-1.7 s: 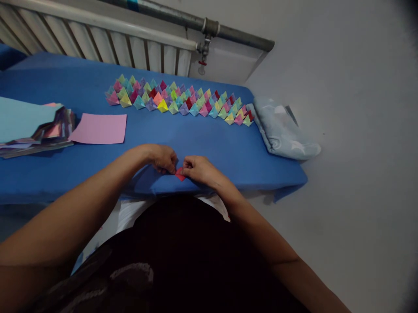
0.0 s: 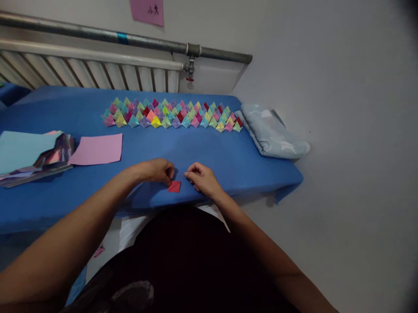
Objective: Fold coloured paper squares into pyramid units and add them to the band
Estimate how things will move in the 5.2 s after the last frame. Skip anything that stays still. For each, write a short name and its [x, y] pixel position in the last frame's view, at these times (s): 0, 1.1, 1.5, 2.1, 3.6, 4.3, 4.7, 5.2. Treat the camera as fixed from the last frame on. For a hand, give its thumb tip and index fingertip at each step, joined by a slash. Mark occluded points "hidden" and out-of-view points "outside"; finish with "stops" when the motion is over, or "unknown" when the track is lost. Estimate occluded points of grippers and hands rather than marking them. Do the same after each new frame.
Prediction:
red folded paper unit: [174, 187] [180, 172] [181, 175] [179, 181] [180, 181] [179, 179] [180, 180] [176, 180]
left hand: [168, 183]/[172, 181] [181, 177]/[172, 176] [180, 175]/[178, 176] [177, 183]/[176, 185] [175, 178]/[174, 179] [173, 188]/[180, 183] stops
right hand: [184, 172]/[188, 174] [182, 177]/[183, 179] [181, 177]/[184, 181] [183, 184]/[179, 181] [184, 178]/[186, 181] [179, 178]/[185, 181] [186, 180]/[186, 180] [179, 178]/[177, 179]

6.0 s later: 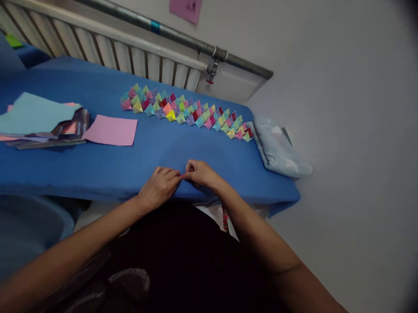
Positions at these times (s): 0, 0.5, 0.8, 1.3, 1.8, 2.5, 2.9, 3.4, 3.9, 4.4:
red folded paper unit: [184, 176] [184, 175] [184, 176] [189, 175] [188, 178] [194, 134] [190, 131] [188, 129] [186, 129] [185, 133]
left hand: [178, 180]/[182, 180] [179, 180]/[181, 180] [178, 180]/[182, 179] [175, 179]/[181, 173] [184, 176]/[186, 176] [191, 131]/[192, 135] [186, 127]/[186, 130] [188, 126]/[185, 125] [186, 127]/[183, 125] [181, 133]/[183, 123]
right hand: [183, 176]/[187, 173] [185, 177]/[189, 173] [187, 177]/[191, 174] [193, 181]/[192, 176] [191, 177]/[190, 171] [198, 132]/[194, 132] [196, 131]/[196, 133] [195, 133]/[194, 134] [193, 133]/[192, 135] [189, 132]/[189, 132]

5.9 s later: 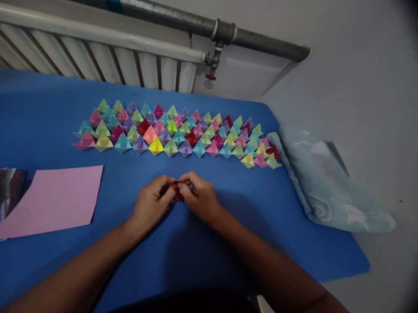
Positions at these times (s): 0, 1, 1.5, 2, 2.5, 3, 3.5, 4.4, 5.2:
left hand: [176, 186]/[177, 187] [172, 179]/[174, 171] [175, 193]/[179, 187] [174, 185]/[176, 187] [173, 185]/[176, 187] [173, 186]/[176, 187] [176, 185]/[177, 187] [172, 194]/[175, 195] [172, 194]/[178, 195]
right hand: [182, 184]/[180, 185] [185, 189]/[181, 183] [186, 191]/[179, 185] [184, 187]/[180, 187] [182, 188]/[177, 191] [181, 187]/[176, 190] [182, 185]/[179, 188] [196, 189]/[185, 192] [192, 195]/[179, 196]

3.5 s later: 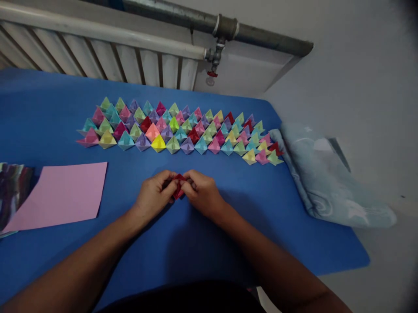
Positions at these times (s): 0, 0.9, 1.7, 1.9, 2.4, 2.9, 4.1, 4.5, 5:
left hand: [179, 180]/[180, 183] [175, 189]/[178, 191] [174, 190]/[180, 191] [174, 189]/[180, 191] [176, 190]/[180, 189] [175, 187]/[180, 181] [176, 188]/[183, 185] [175, 187]/[181, 184] [172, 186]/[181, 186]
right hand: [185, 181]/[181, 184] [199, 185]/[188, 187] [195, 191]/[182, 191] [196, 190]/[183, 192] [194, 189]/[181, 188] stops

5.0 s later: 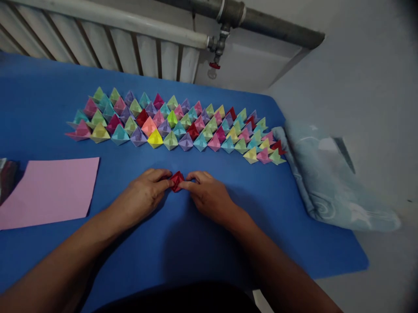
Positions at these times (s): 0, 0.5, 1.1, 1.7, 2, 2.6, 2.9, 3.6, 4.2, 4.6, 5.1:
left hand: [168, 185]/[177, 184] [167, 185]/[171, 184] [165, 184]/[169, 173] [167, 182]/[164, 178] [167, 181]/[166, 183] [170, 179]/[169, 181] [169, 179]/[168, 182] [171, 179]/[170, 182] [172, 180]/[170, 181] [175, 182]/[171, 181] [163, 181]/[167, 179]
right hand: [192, 188]/[176, 184] [194, 186]/[179, 180] [195, 180]/[177, 165] [190, 178]/[179, 175] [189, 182]/[177, 186] [184, 185]/[173, 185] [184, 185]/[173, 186] [181, 177]/[177, 179] [180, 179]/[177, 172] [180, 181]/[176, 171] [191, 180]/[183, 178]

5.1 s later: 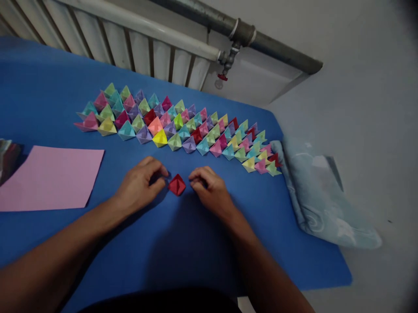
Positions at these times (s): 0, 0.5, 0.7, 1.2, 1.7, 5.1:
red folded paper unit: [177, 185] [178, 185] [178, 185] [178, 184] [179, 184] [239, 162]
left hand: [165, 179]/[168, 178] [165, 187]/[177, 191] [167, 187]/[176, 192] [172, 189]/[181, 190] [172, 189]/[181, 188] unknown
right hand: [192, 181]/[185, 178] [190, 189]/[178, 192] [189, 189]/[177, 192] [189, 190]/[177, 192] [189, 190]/[178, 191] [245, 169]/[240, 167]

